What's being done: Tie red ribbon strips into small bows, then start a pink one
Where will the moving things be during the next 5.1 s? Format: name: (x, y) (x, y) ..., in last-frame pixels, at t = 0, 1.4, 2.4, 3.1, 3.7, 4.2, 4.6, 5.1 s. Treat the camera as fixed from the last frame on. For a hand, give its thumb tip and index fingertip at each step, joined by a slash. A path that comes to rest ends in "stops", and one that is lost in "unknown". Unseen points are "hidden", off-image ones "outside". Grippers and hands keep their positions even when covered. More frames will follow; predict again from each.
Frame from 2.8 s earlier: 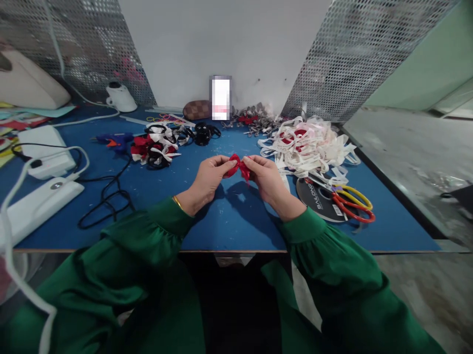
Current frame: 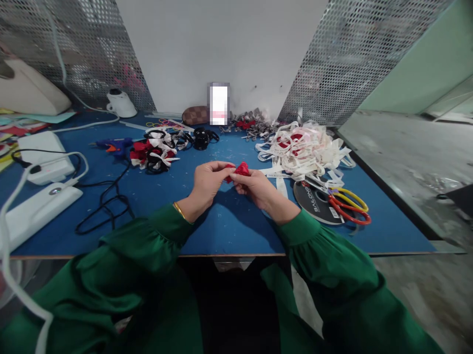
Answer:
small red ribbon bow: (238, 172) (231, 168) (231, 169) (232, 168) (232, 165) (232, 169) (233, 169) (236, 178)
left hand: (237, 168)/(235, 167) (237, 171)/(228, 175) (234, 174)/(228, 178) (236, 166)/(228, 173) (235, 159)/(229, 169) (237, 172)/(229, 177) (239, 170)/(232, 174) (242, 178)/(234, 181)
right hand: (229, 175)/(232, 177) (234, 181)/(228, 182) (233, 182)/(231, 186) (234, 175)/(236, 184) (236, 174)/(238, 185) (231, 180)/(237, 191) (242, 160)/(240, 174) (237, 167)/(240, 174)

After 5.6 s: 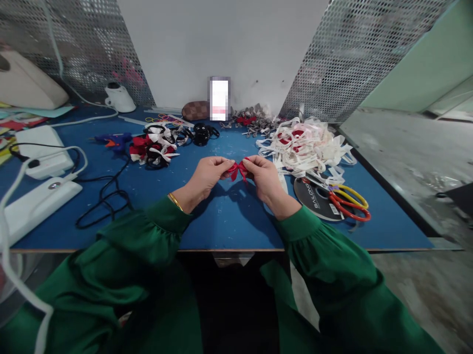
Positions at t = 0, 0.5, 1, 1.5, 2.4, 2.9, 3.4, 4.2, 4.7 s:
small red ribbon bow: (238, 168) (238, 165) (239, 166) (236, 167) (233, 166) (235, 169) (239, 166) (242, 160) (236, 158)
left hand: (240, 161)/(235, 168) (235, 154)/(233, 167) (239, 160)/(235, 165) (242, 165)/(235, 170) (236, 163)/(231, 165) (239, 158)/(233, 168) (242, 165)/(236, 169) (227, 153)/(224, 159) (237, 158)/(236, 165)
right hand: (241, 159)/(245, 165) (243, 159)/(247, 164) (244, 158)/(249, 164) (241, 160)/(243, 165) (236, 161)/(238, 169) (238, 161)/(242, 169) (239, 160)/(242, 165) (248, 155)/(248, 160) (230, 172)/(228, 169)

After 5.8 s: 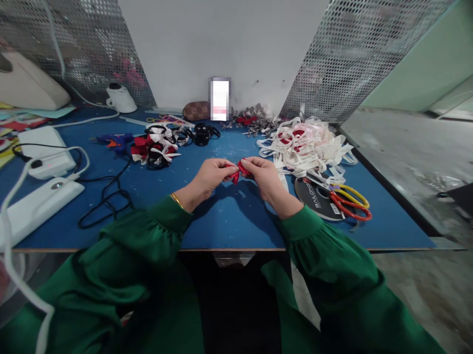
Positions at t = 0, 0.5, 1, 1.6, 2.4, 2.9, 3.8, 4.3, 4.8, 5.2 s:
small red ribbon bow: (239, 171) (232, 164) (233, 167) (237, 161) (241, 167) (242, 164) (258, 149) (265, 147) (251, 138) (250, 95)
left hand: (241, 168)/(237, 171) (239, 163)/(232, 169) (242, 167)/(235, 172) (232, 149)/(234, 167) (239, 166)/(234, 173) (224, 144)/(232, 166) (221, 152)/(231, 164) (227, 154)/(233, 165) stops
right hand: (240, 160)/(241, 166) (235, 167)/(240, 176) (226, 173)/(229, 180) (236, 162)/(236, 173) (245, 157)/(246, 167) (246, 157)/(249, 162) (253, 143)/(253, 145) (275, 143)/(268, 145) (256, 132)/(248, 134) (268, 113)/(266, 113)

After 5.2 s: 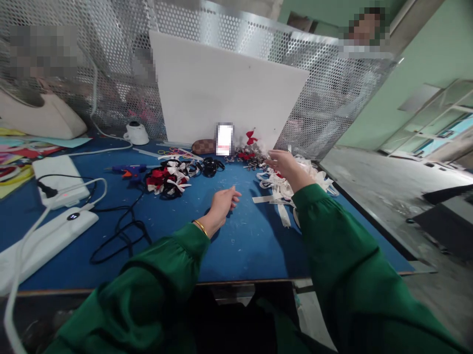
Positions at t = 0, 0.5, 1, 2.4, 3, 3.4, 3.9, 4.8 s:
red ribbon strip: (291, 169) (291, 169) (292, 165) (268, 186) (268, 191) (269, 193) (269, 194) (259, 188)
left hand: (237, 186)/(241, 196) (238, 187)/(242, 197) (237, 187)/(241, 195) (254, 188)/(255, 194) (259, 195)/(260, 201) (261, 197)/(262, 203) (261, 198)/(264, 206) (256, 199)/(258, 203)
right hand: (268, 154)/(265, 153) (297, 165)/(294, 165) (297, 152)/(294, 163) (299, 169)/(287, 165) (288, 170)/(275, 169) (283, 172)/(272, 172) (279, 173)/(268, 173) (283, 174)/(276, 171)

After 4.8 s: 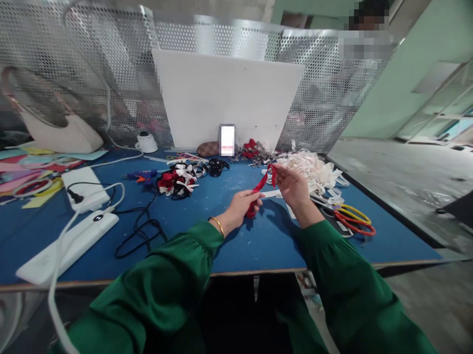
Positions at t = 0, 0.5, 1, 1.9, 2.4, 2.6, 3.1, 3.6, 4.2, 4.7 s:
red ribbon strip: (262, 182) (259, 184) (251, 178) (259, 188) (257, 187) (252, 190) (260, 189) (261, 189) (252, 189) (241, 181)
left hand: (262, 193)/(264, 198) (257, 194)/(260, 197) (249, 181)/(252, 187) (254, 195)/(257, 200) (253, 194)/(256, 197) (253, 193)/(255, 193) (257, 200)/(260, 202) (259, 202)/(263, 203) (257, 193)/(261, 183) (246, 183)/(239, 169)
right hand: (287, 168)/(279, 166) (281, 170)/(274, 168) (270, 172)/(269, 171) (272, 181)/(266, 179) (271, 181)/(267, 175) (263, 188)/(258, 171) (271, 181)/(262, 180) (270, 181)/(262, 179) (259, 186)/(258, 187) (251, 197)/(249, 201)

